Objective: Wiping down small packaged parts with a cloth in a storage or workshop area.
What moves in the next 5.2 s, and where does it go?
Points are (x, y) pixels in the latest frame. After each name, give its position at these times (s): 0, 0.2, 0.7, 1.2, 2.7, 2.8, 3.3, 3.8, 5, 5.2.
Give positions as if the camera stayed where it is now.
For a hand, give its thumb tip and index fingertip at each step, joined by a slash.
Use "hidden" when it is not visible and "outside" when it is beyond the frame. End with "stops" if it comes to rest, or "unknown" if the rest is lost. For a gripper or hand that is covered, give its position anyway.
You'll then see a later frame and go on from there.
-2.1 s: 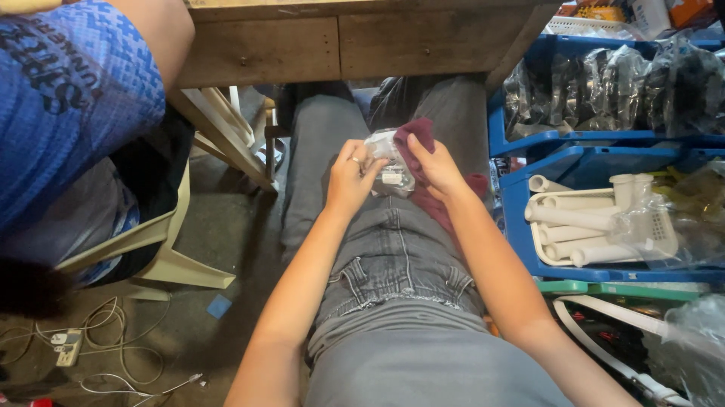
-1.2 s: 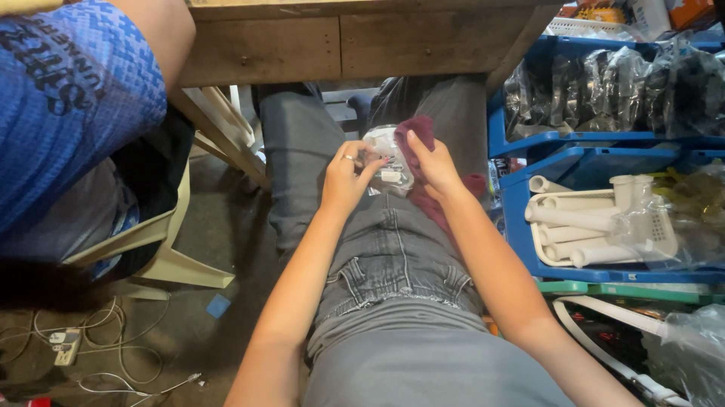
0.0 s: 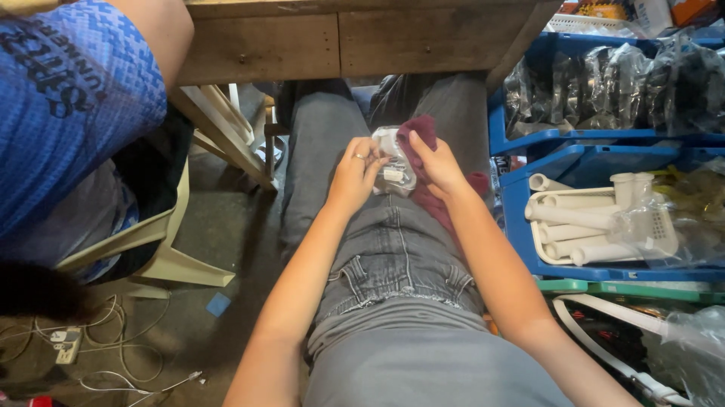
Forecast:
left hand: (387, 159)/(377, 159) (386, 158)/(373, 165) (386, 162)/(375, 151) (388, 162)/(378, 155) (387, 160)/(375, 152) (388, 159)/(376, 151) (365, 146)/(359, 145) (366, 150)/(359, 153) (394, 165)/(377, 164) (385, 161)/(376, 156)

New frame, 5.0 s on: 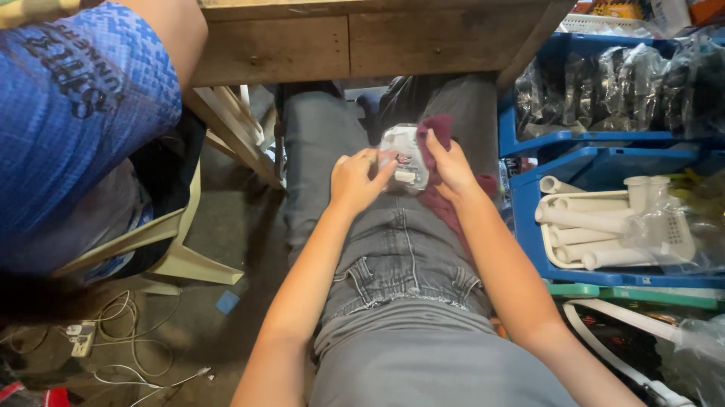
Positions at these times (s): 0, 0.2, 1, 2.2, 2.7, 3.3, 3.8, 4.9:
maroon cloth: (436, 153) (431, 153) (421, 157) (428, 160) (433, 160) (430, 160) (422, 156) (430, 158)
clear packet of metal parts with white card: (403, 158) (398, 155) (394, 155) (394, 151) (399, 150) (395, 152) (392, 147) (399, 156)
left hand: (399, 165)/(383, 164) (391, 161)/(381, 156) (389, 158)/(387, 156) (389, 163)/(381, 142) (394, 160)/(390, 142) (391, 163)/(390, 152) (387, 160)/(384, 140) (399, 164)/(385, 156)
right hand: (428, 129)/(423, 140) (423, 129)/(420, 139) (396, 148)/(404, 146) (428, 133)/(421, 140) (432, 131)/(427, 139) (428, 135)/(423, 141) (411, 135)/(412, 141) (419, 135)/(420, 140)

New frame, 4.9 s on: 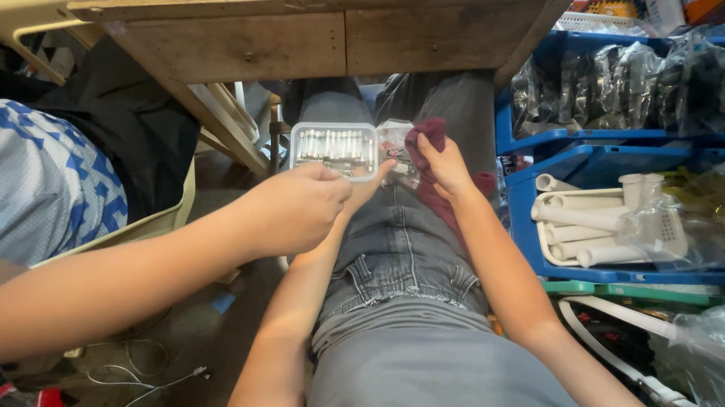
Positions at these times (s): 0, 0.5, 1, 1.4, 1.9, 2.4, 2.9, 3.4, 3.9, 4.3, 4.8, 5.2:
left hand: (396, 161)/(381, 152) (398, 160)/(384, 146) (393, 162)/(384, 143) (392, 163)/(381, 151) (392, 162)/(380, 149) (388, 163)/(375, 134) (394, 160)/(388, 139) (393, 160)/(385, 140) (392, 157)/(365, 126) (386, 150)/(380, 137) (378, 149)/(374, 141) (379, 149)/(373, 137)
right hand: (416, 131)/(417, 136) (413, 130)/(415, 135) (412, 128)/(416, 138) (405, 134)/(410, 138) (406, 142)/(417, 139) (392, 163)/(407, 141) (408, 135)/(410, 140) (416, 130)/(413, 139) (420, 127)/(415, 137) (390, 154)/(405, 136) (406, 136)/(407, 148) (413, 135)/(422, 127)

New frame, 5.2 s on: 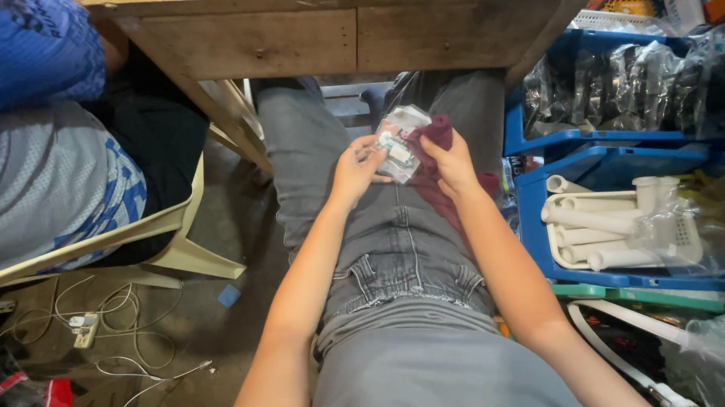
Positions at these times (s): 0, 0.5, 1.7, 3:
maroon cloth: (433, 155) (439, 151) (423, 166) (435, 168)
clear packet of metal parts with white card: (400, 144) (406, 146) (390, 142) (375, 134)
left hand: (384, 151)/(378, 139) (405, 168)/(399, 150) (388, 163)/(370, 135) (368, 143)/(356, 140)
right hand: (418, 137)/(427, 129) (437, 124)/(430, 132) (395, 163)/(398, 152) (437, 142)/(431, 140)

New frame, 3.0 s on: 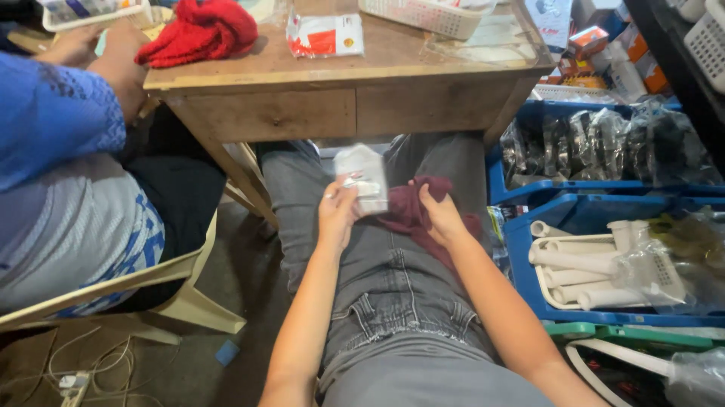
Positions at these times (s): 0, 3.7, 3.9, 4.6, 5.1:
maroon cloth: (421, 206) (423, 211) (418, 211) (416, 190) (408, 211)
clear packet of metal parts with white card: (362, 179) (291, 81) stops
clear packet of metal parts with white card: hidden hidden (401, 37) (365, 181) (361, 179)
left hand: (358, 186)/(348, 183) outside (382, 26)/(370, 10) (364, 164)/(371, 159) (375, 168)/(384, 154)
right hand: (422, 183)/(416, 181) (409, 196)/(409, 195) (421, 193)/(411, 189) (441, 163)/(403, 156) (371, 220)/(365, 186)

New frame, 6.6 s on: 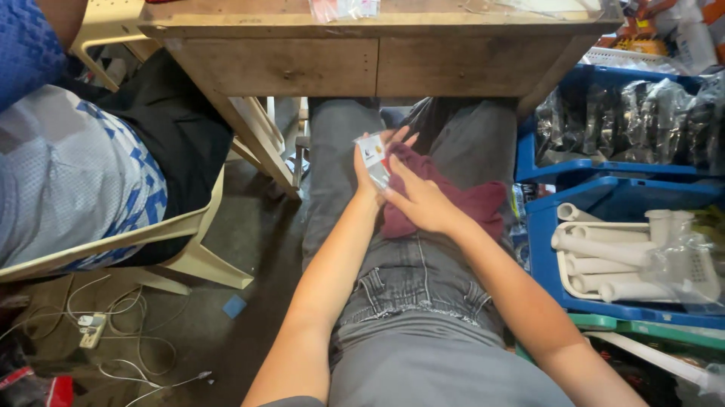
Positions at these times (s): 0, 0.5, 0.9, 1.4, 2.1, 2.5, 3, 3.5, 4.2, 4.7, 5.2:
maroon cloth: (436, 196) (427, 201) (406, 182) (405, 196) (390, 161) (398, 185) (390, 165) (409, 172) (444, 156) (421, 171) (449, 161)
clear packet of metal parts with white card: (375, 162) (360, 161) (345, 160) (346, 149) (347, 151) (339, 149) (343, 153) (353, 148) (363, 131) (388, 147) (430, 137)
left hand: (363, 135)/(386, 132) (346, 132)/(383, 117) (335, 130)/(373, 109) (335, 131)/(367, 111) (358, 139)/(375, 113) (355, 138)/(381, 112) (340, 135)/(369, 112) (341, 125)/(356, 126) (367, 122)/(371, 119) (374, 127)/(396, 130) (411, 150)/(408, 143)
right hand: (388, 194)/(391, 163) (374, 215)/(363, 179) (353, 176)/(347, 143) (347, 210)/(332, 177) (343, 168)/(345, 130) (349, 218)/(337, 180) (333, 174)/(348, 128) (371, 191)/(367, 151) (468, 126)/(462, 138) (398, 171)/(409, 145) (448, 132)/(448, 137)

